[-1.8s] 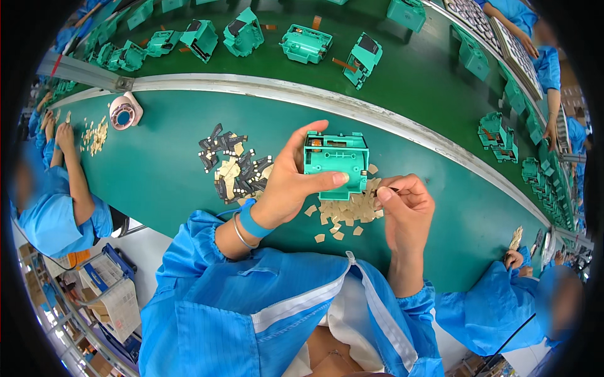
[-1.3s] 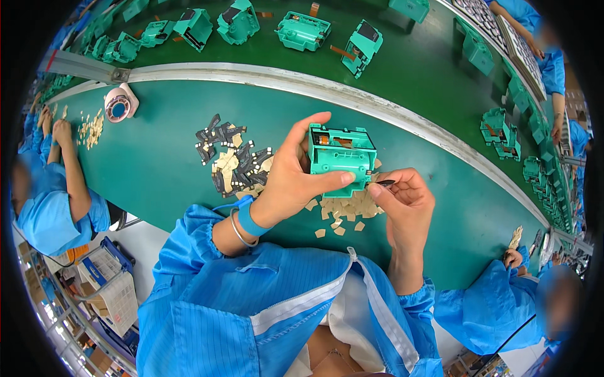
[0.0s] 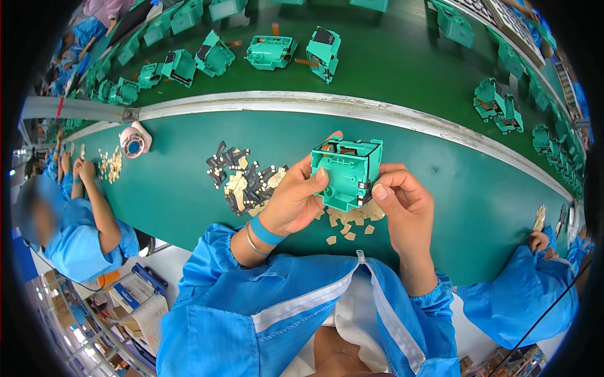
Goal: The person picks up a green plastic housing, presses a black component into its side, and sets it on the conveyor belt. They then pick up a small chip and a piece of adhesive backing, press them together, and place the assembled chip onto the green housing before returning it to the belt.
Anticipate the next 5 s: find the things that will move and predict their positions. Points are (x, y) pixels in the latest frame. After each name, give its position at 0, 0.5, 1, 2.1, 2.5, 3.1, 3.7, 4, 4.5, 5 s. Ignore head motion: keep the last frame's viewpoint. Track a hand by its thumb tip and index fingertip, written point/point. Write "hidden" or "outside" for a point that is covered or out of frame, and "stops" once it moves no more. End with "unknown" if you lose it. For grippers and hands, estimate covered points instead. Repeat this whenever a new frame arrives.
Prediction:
green plastic housing: (345, 172) (348, 174) (349, 175) (353, 179) (347, 174) (381, 46) stops
black adhesive flex component: (365, 192) (359, 194) (360, 194) (355, 200) (363, 194) hidden hidden hidden hidden hidden
left hand: (322, 167)/(340, 139) (318, 168)/(342, 140) (316, 164)/(343, 141) (314, 175)/(346, 139) (322, 171)/(338, 135) (255, 166)/(250, 153) (260, 168)/(259, 158) (338, 186)/(367, 166) (349, 196)/(373, 187) (350, 188)/(356, 184)
right hand: (374, 191)/(373, 185) (365, 194)/(370, 189) (365, 194)/(371, 190) (377, 194)/(364, 193) (373, 187)/(367, 172) (411, 68)/(416, 66) (379, 174)/(371, 163) (372, 183)/(363, 186) (359, 200)/(360, 198) (363, 190)/(359, 182)

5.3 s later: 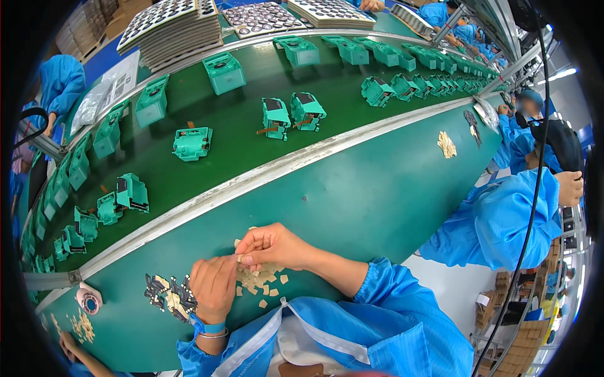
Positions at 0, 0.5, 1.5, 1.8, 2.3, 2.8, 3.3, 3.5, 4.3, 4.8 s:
green plastic housing: (308, 111) (308, 111) (308, 111) (308, 111) (308, 111) (308, 111) (308, 111) (308, 111) (308, 111) (287, 118)
black adhesive flex component: (238, 258) (237, 259) (238, 261) (235, 260) (241, 255) (243, 257) (242, 263) (242, 264) (288, 167) (305, 90)
left hand: (231, 264)/(231, 258) (228, 266)/(225, 257) (233, 267)/(230, 262) (226, 263)/(224, 257) (233, 262)/(231, 256) (238, 264)/(235, 258) (232, 262)/(242, 260) (232, 261)/(241, 262) (240, 265)/(239, 257) (241, 260)/(237, 241)
right hand: (244, 259)/(237, 252) (241, 261)/(237, 254) (244, 262)/(239, 260) (249, 276)/(249, 267) (247, 256)/(246, 252) (251, 257)/(243, 255) (257, 264)/(242, 259) (258, 264)/(242, 260) (278, 192)/(285, 168) (288, 116)/(307, 96)

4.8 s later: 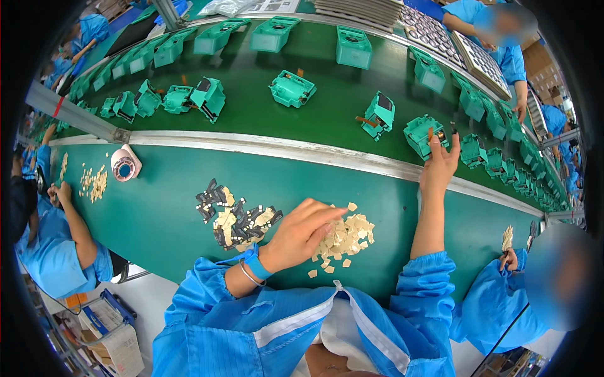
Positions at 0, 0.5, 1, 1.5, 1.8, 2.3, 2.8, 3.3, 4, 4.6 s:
green plastic housing: (425, 137) (343, 233) (317, 194) (328, 199) (331, 201) (332, 200) (337, 204) (343, 208) (343, 208) (331, 202)
black adhesive flex component: (453, 127) (374, 169) (372, 214) (361, 221) (364, 221) (364, 220) (354, 224) (345, 228) (347, 228) (339, 222)
left hand: (332, 226)/(344, 208) (334, 239)/(339, 207) (323, 219)/(322, 193) (336, 229)/(323, 192) (339, 232)/(325, 187) (341, 230)/(325, 198) (326, 221)/(332, 200) (323, 219)/(338, 210) (325, 221)/(340, 211) (323, 223)/(336, 203)
right hand: (431, 138)/(449, 132) (367, 209)/(373, 176) (366, 215)/(371, 213) (353, 224)/(361, 217) (354, 224)/(362, 217) (355, 222)/(362, 217) (360, 225)/(359, 219) (353, 227)/(360, 223) (356, 227)/(363, 222) (370, 217)/(380, 203)

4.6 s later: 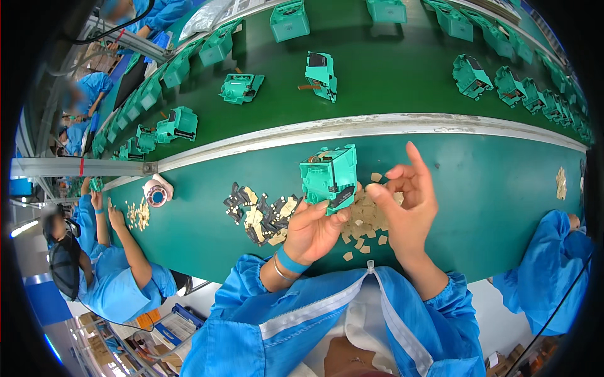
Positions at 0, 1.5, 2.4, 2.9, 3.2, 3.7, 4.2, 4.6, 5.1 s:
green plastic housing: (330, 178) (390, 69) (356, 69) stops
left hand: (325, 202)/(336, 178) (351, 217)/(324, 165) (339, 212)/(318, 173) (327, 227)/(323, 221) (299, 207)/(295, 201) (287, 191)/(288, 194) (277, 199)/(273, 169) (280, 193)/(283, 189) (349, 203)/(360, 179)
right hand: (373, 186)/(382, 167) (401, 68)/(403, 70) unknown

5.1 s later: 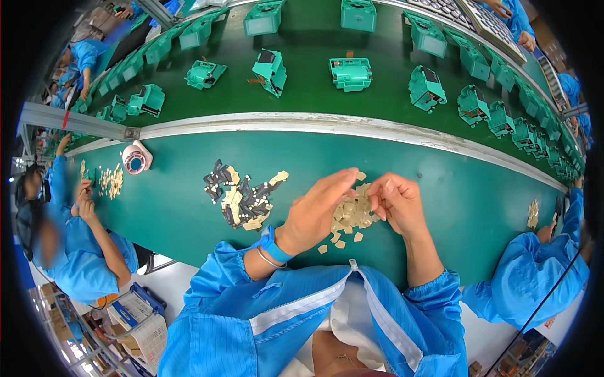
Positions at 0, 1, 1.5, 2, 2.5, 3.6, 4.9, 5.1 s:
left hand: (337, 195)/(352, 173) (347, 207)/(360, 189) (353, 207)/(359, 196) (355, 206)/(360, 196) (353, 207)/(363, 196) (352, 200)/(359, 189) (360, 206)/(364, 205) (362, 207)/(366, 204)
right hand: (384, 180)/(370, 193) (365, 205)/(366, 200) (365, 205)/(368, 198) (367, 207)/(369, 200) (367, 204)/(374, 201) (368, 205)/(378, 195) (380, 214)/(376, 207) (382, 214)/(379, 207)

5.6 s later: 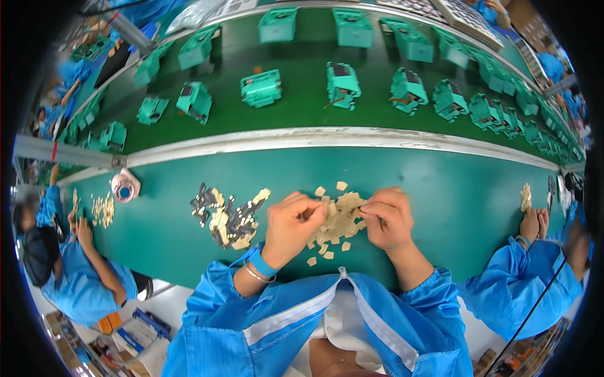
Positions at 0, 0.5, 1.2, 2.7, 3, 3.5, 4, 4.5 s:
green plastic housing: (450, 100) (450, 100) (445, 100) (357, 219) (326, 199) (323, 185) (327, 187) (331, 188)
black adhesive flex component: (360, 209) (364, 190) (476, 98) (364, 149) (385, 146) (374, 193) (370, 198) (367, 200)
left hand: (322, 208)/(323, 208) (321, 216)/(335, 210) (328, 221)/(318, 222) (346, 231)/(336, 191) (331, 219)/(322, 189) (337, 207)/(329, 179) (342, 210)/(325, 181) (346, 212)/(326, 184)
right hand: (360, 205)/(364, 205) (368, 193)/(378, 189) (435, 99)/(475, 101) (362, 220)/(363, 157) (382, 187)/(391, 153) (372, 197)/(379, 191) (364, 206)/(372, 198) (361, 206)/(369, 198)

